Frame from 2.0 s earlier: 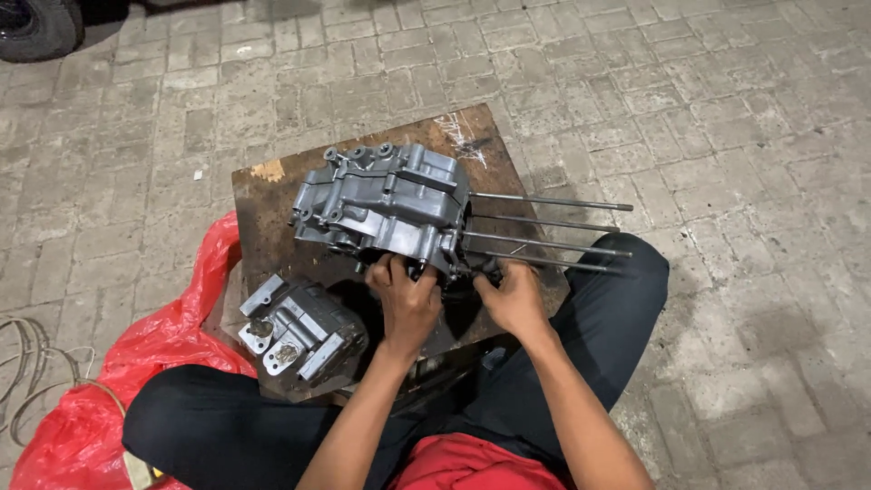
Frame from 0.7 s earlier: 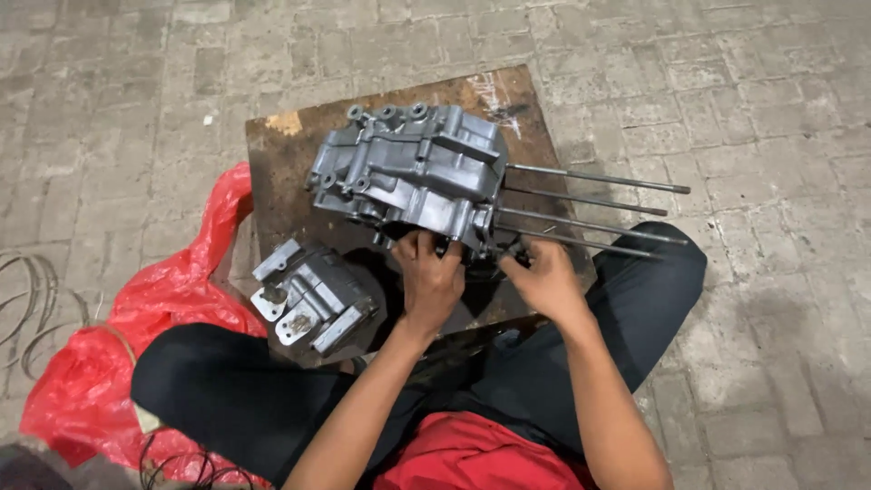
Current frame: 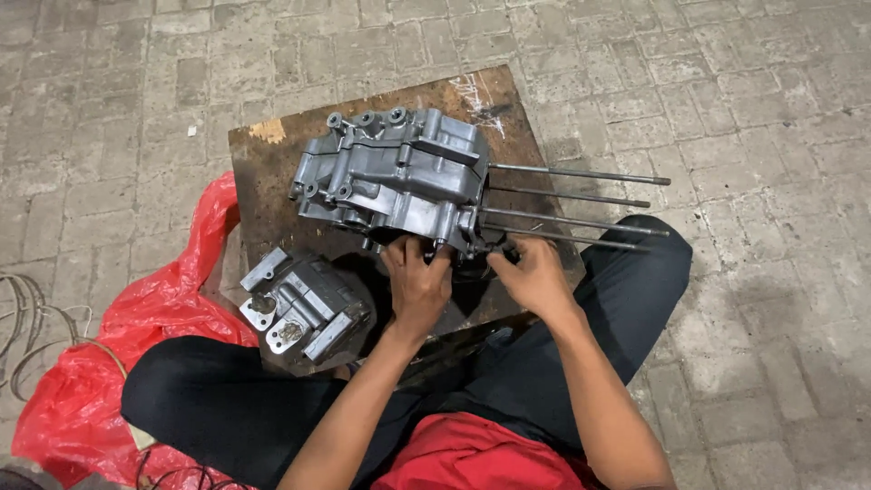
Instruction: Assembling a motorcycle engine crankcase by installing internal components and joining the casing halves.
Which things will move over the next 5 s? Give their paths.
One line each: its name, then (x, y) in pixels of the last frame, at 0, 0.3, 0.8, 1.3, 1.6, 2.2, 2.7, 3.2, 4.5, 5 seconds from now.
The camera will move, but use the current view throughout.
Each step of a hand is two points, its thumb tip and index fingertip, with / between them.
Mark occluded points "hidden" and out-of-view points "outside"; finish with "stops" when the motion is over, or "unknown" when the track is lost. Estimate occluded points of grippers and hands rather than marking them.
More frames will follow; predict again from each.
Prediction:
silver engine crankcase with long studs: (395, 181) (407, 179) (406, 186) (406, 186) (402, 182) (401, 163) (389, 187) (388, 187) (390, 184) (389, 179)
small dark folded sandpaper piece: (505, 250) (501, 250) (506, 256) (510, 267) (507, 252) (509, 258) (500, 243) (501, 245) (506, 261) (608, 231)
left hand: (447, 254)/(450, 251) (444, 259)/(447, 253) (445, 262)/(453, 260) (456, 263)/(459, 256) (450, 257)/(457, 254) (462, 256)/(455, 245) (473, 271)/(452, 271) (465, 258)/(456, 240) (461, 260)/(450, 262) (437, 267)/(437, 239)
right hand: (493, 249)/(516, 276) (500, 242)/(514, 274) (504, 254)/(505, 260) (505, 270)/(519, 286) (501, 252)/(496, 264) (504, 266)/(502, 255) (487, 246)/(490, 238) (491, 248)/(498, 242) (500, 265)/(499, 260) (614, 236)/(605, 234)

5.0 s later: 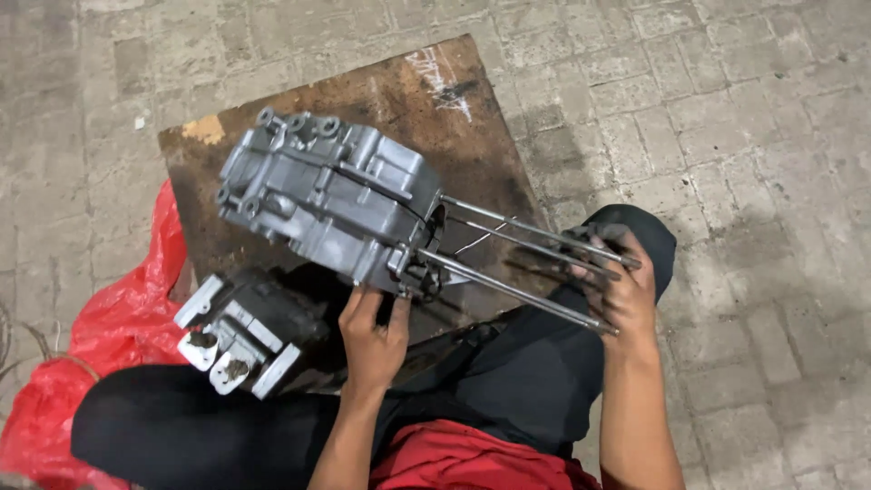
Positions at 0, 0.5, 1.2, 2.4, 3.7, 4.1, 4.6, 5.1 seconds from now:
silver engine crankcase with long studs: (333, 199) (332, 218) (321, 159) (325, 129) (316, 143) (310, 138) (318, 143) (328, 152)
small dark folded sandpaper piece: (585, 241) (531, 269) hidden (411, 179) (431, 194) (388, 183) (417, 177) (423, 198)
left hand: (398, 292)/(395, 263) (368, 332)/(365, 310) (376, 222)/(288, 153) (389, 179)/(345, 77) (290, 153)/(336, 85) (281, 141)/(334, 88) (374, 193)/(331, 91) (365, 211)/(331, 108)
right hand: (592, 247)/(581, 245) (529, 282)/(522, 277) (439, 291)/(444, 288) (399, 198)/(402, 149) (410, 219)/(424, 209) (367, 201)/(397, 170) (405, 191)/(415, 180) (414, 217)/(422, 204)

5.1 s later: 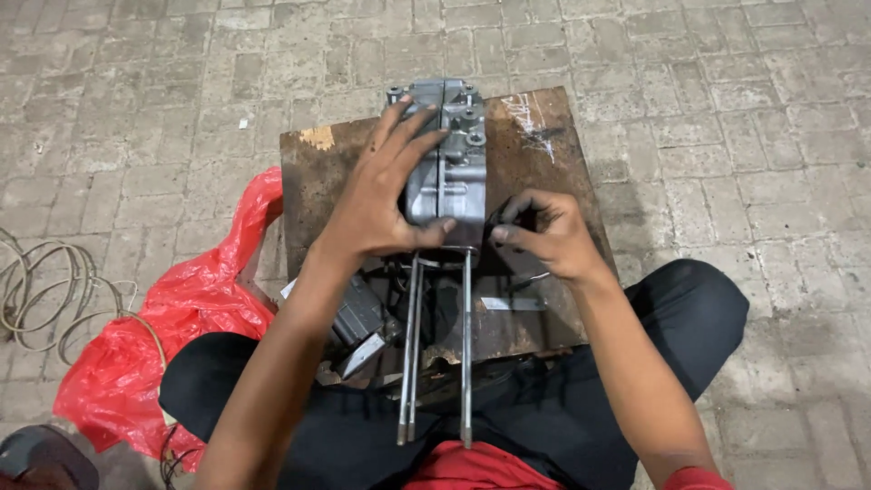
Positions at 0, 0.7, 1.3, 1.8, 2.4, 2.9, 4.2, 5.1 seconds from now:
silver engine crankcase with long studs: (438, 166) (450, 162) (454, 176) (452, 183) (454, 184) (455, 184) (456, 185) (456, 194)
small dark folded sandpaper piece: (509, 220) (529, 208) (540, 188) (518, 210) (538, 209) (537, 209) (495, 228) (506, 237)
left hand: (459, 223)/(449, 129) (442, 211)/(449, 126) (480, 248)/(467, 171) (477, 270)/(472, 188) (486, 267)/(472, 188) (478, 268)/(473, 187) (483, 278)/(478, 194) (481, 280)/(479, 195)
right hand: (498, 236)/(507, 226) (521, 213)/(521, 214) (531, 189)/(527, 191) (499, 210)/(506, 198) (514, 218)/(519, 204) (517, 224)/(522, 207) (500, 240)/(497, 218) (512, 249)/(501, 230)

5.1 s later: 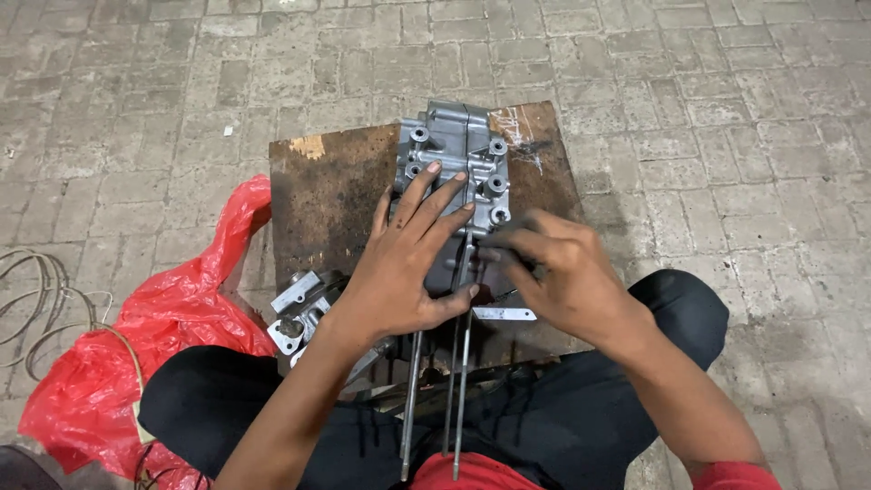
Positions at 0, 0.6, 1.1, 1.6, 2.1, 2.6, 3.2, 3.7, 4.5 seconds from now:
silver engine crankcase with long studs: (450, 204) (446, 200) (447, 201) (465, 221) (461, 221) (459, 215) (458, 216) (449, 211) (455, 219)
small dark folded sandpaper piece: (501, 248) (492, 248) (505, 246) (554, 227) (558, 193) (545, 207) (471, 167) (460, 158) (478, 157)
left hand: (476, 290)/(473, 205) (469, 290)/(467, 204) (474, 300)/(472, 211) (478, 338)/(489, 254) (476, 329)/(482, 244) (467, 317)/(478, 232) (470, 316)/(476, 234) (471, 300)/(470, 224) (477, 322)/(461, 209)
right hand: (506, 260)/(496, 241) (485, 258)/(486, 237) (509, 266)/(512, 240) (537, 239)/(544, 236) (553, 197)/(552, 192) (538, 192)/(538, 189) (474, 177)/(460, 164) (444, 161)/(441, 150) (465, 170)/(460, 156)

